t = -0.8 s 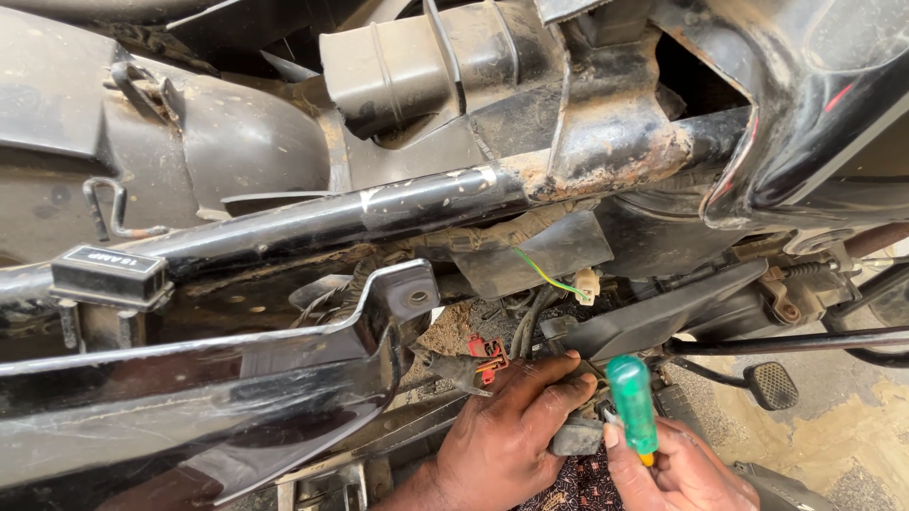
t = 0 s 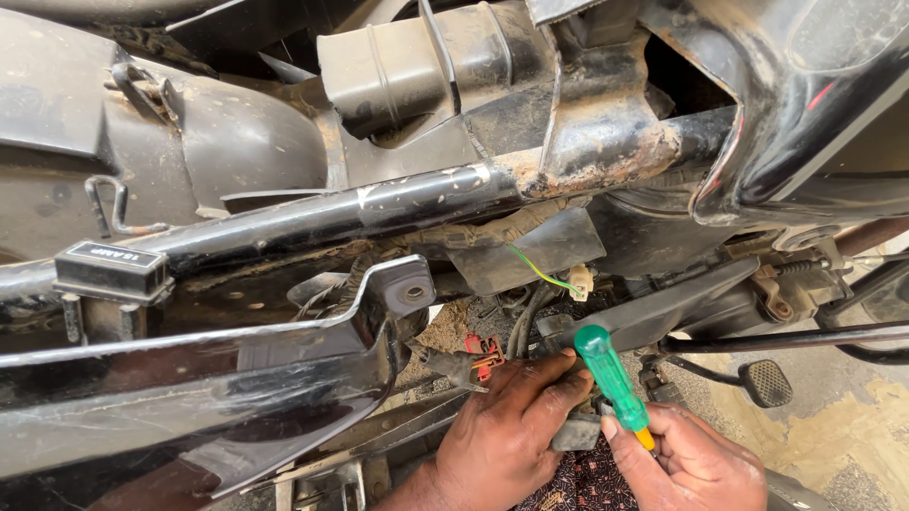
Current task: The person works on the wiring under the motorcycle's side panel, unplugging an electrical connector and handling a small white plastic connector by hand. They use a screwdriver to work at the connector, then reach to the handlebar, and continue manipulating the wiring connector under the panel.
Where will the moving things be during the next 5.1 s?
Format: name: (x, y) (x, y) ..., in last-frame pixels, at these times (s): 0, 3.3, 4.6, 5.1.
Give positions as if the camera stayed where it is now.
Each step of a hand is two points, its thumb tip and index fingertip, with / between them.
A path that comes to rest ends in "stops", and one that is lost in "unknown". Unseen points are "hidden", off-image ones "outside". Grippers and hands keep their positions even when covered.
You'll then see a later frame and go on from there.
dusty dark relay socket block: (581, 420) hidden (590, 443) (585, 422)

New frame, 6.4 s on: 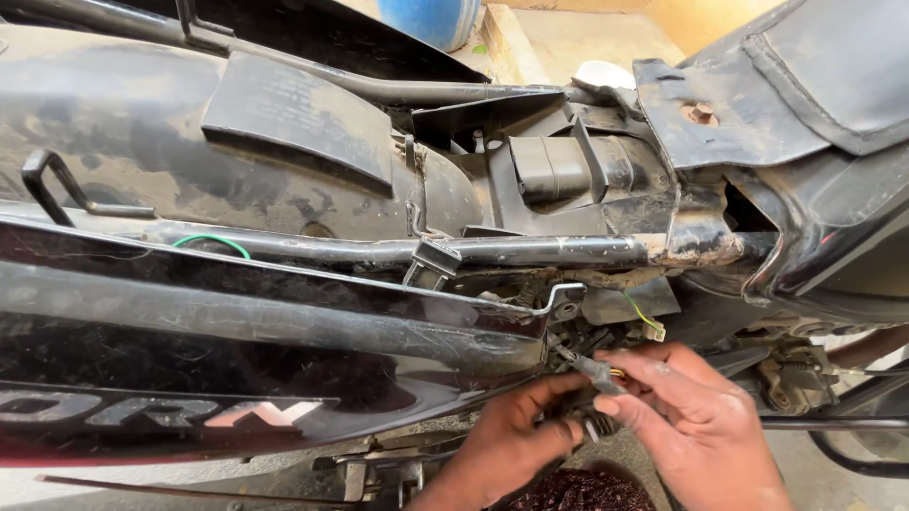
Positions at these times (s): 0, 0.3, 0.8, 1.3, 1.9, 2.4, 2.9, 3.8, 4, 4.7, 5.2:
red wiring connector: (625, 379) (625, 373) (605, 383) (605, 358) (596, 341) (601, 357) (600, 348) (558, 369) (552, 358) (585, 361) (581, 362)
dusty dark relay socket block: (591, 417) (581, 397) (573, 401) (567, 383) (569, 376) (560, 378) (555, 372) (588, 381) (591, 367) stops
left hand: (577, 432)/(586, 390) (554, 383)/(564, 364) (549, 376)/(560, 367) (554, 349)/(563, 346) (549, 338)/(551, 337) (552, 336)/(552, 328) (548, 332)/(551, 326) (562, 388)/(557, 364) (641, 422)/(632, 394) (640, 393)/(620, 366) (616, 393)/(616, 378)
right hand: (608, 409)/(607, 362) (627, 396)/(610, 356) (619, 394)/(599, 358) (613, 370)/(596, 338) (607, 353)/(590, 326) (606, 364)/(591, 332) (606, 361)/(589, 328) (570, 405)/(578, 348) (576, 397)/(579, 342) (579, 396)/(579, 338) (590, 401)/(583, 340)

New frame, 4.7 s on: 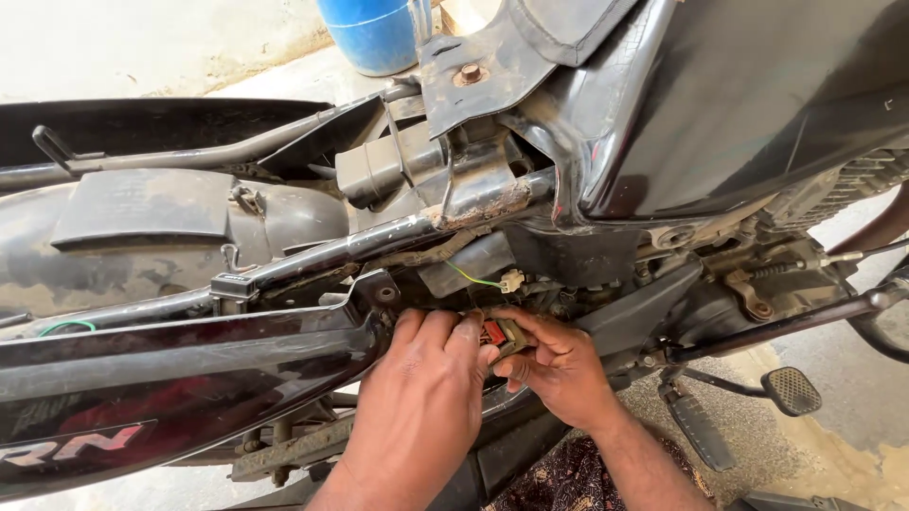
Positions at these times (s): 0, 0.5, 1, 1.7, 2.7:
red wiring connector: (493, 332) (498, 334) (496, 338) (501, 342) (494, 388)
dusty dark relay socket block: (511, 336) (512, 338) (510, 342) (514, 347) (513, 386)
left hand: (490, 355)/(471, 335) (477, 359)/(476, 345) (465, 373)/(469, 356) (471, 378)/(483, 350) (477, 417)/(474, 361)
right hand: (501, 365)/(497, 310) (505, 367)/(498, 311) (505, 373)/(497, 316) (499, 377)/(498, 321) (496, 401)/(518, 362)

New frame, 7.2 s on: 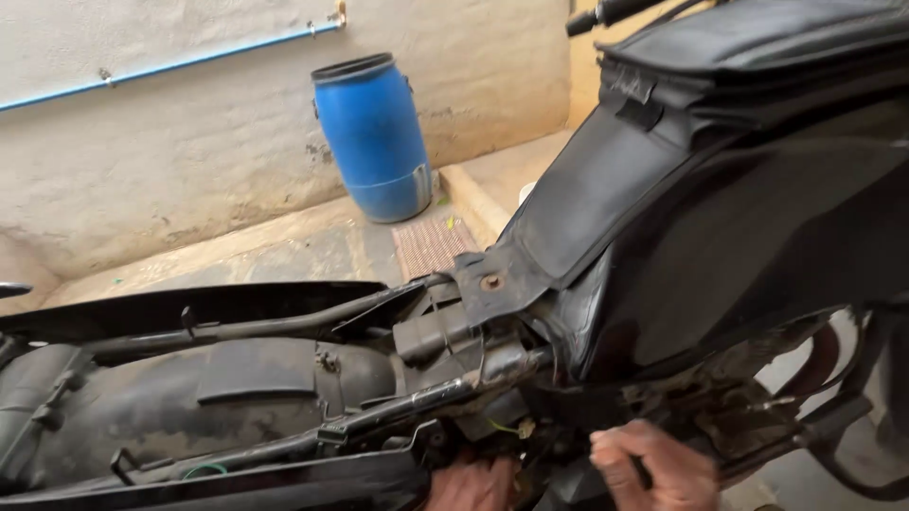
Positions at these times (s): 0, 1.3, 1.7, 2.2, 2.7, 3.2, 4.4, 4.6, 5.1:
red wiring connector: hidden (492, 491) (487, 494) (484, 488) (477, 492) (475, 492) (476, 476) (475, 477) (470, 489)
right hand: (619, 435)/(613, 429) (511, 482)/(500, 474) (513, 500)/(496, 462) (519, 496)/(494, 454) (514, 500)/(491, 450) (512, 501)/(494, 452) (500, 489)/(495, 449) (499, 486)/(494, 452) (513, 510)/(502, 464)

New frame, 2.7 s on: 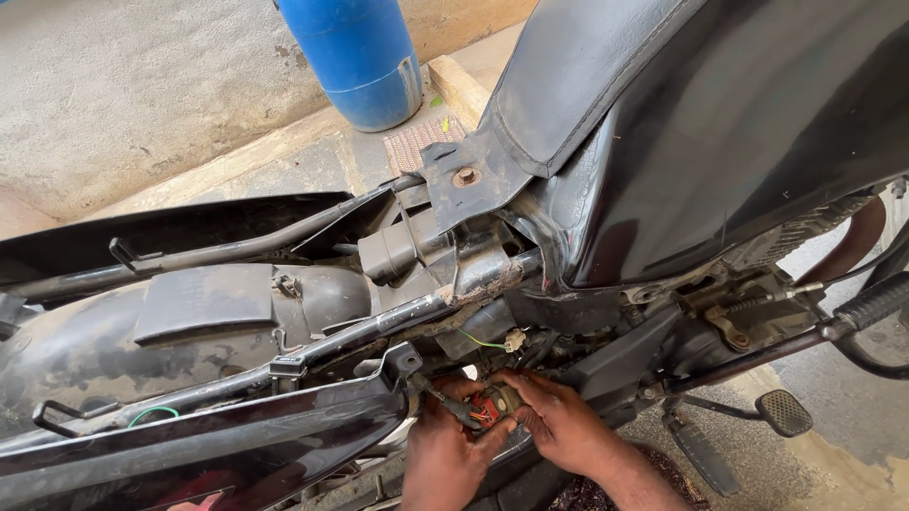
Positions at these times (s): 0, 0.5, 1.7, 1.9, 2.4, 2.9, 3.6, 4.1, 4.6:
red wiring connector: (484, 412) (483, 412) (482, 396) (481, 397) (476, 410) (480, 373) stops
dusty dark relay socket block: (501, 400) (501, 401) (505, 391) (503, 391) (513, 402) (542, 422) (550, 426) (546, 420) (520, 401)
small white plastic connector: hidden hidden hidden hidden hidden (536, 430) (557, 435) (588, 435) (580, 442)
left hand: (511, 425)/(473, 385) (498, 429)/(476, 387) (506, 405)/(489, 386) (498, 405)/(483, 386) (496, 421)/(475, 390) (541, 450)/(526, 401) (539, 451)/(537, 401) (536, 444)/(526, 399) (539, 454)/(527, 432)
right hand: (523, 417)/(495, 370) (520, 419)/(498, 372) (506, 409)/(498, 368) (505, 405)/(498, 372) (521, 428)/(507, 384) (555, 450)/(549, 408) (562, 444)/(566, 432) (595, 446)/(592, 433) (584, 452)/(587, 426)

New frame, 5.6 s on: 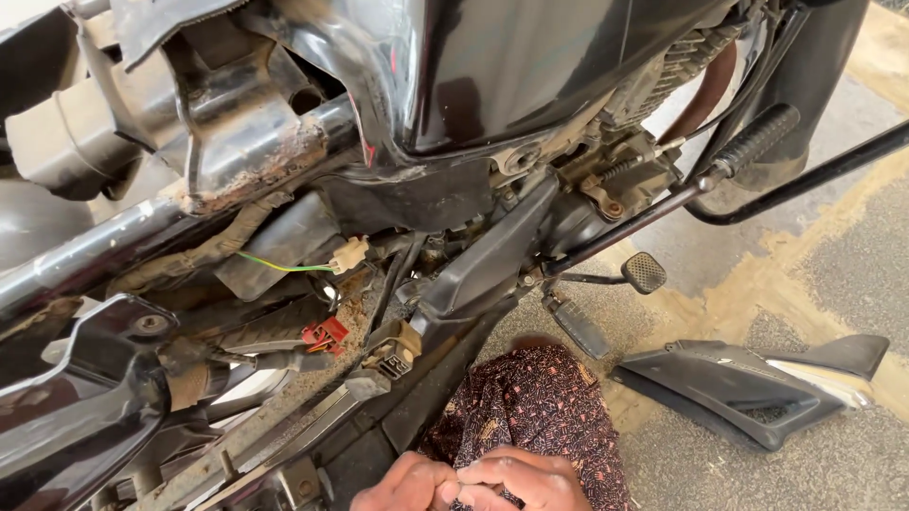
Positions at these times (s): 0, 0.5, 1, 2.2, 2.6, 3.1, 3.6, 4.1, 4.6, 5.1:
dusty dark relay socket block: (391, 355) (391, 355) (391, 355) (391, 355) (391, 355) (391, 355) (413, 372) (439, 373) stops
small white plastic connector: hidden hidden (481, 456) hidden hidden (455, 454) (448, 408) (436, 392) (422, 392) (428, 383)
left hand: (454, 480)/(445, 481) (456, 457)/(454, 467) (459, 464)/(462, 452) (466, 484)/(462, 475) (461, 485)/(459, 471) (424, 465)/(421, 454) (397, 415)/(360, 362) (415, 421)/(386, 361) (419, 415)/(398, 356) (418, 413)/(401, 353)
right hand: (466, 492)/(467, 475) (477, 479)/(480, 468) (496, 460)/(493, 443) (477, 490)/(481, 467) (486, 468)/(489, 462) (476, 461)/(471, 438) (452, 414)/(454, 384) (445, 405)/(446, 380) (429, 403)/(431, 378) (437, 395)/(435, 373)

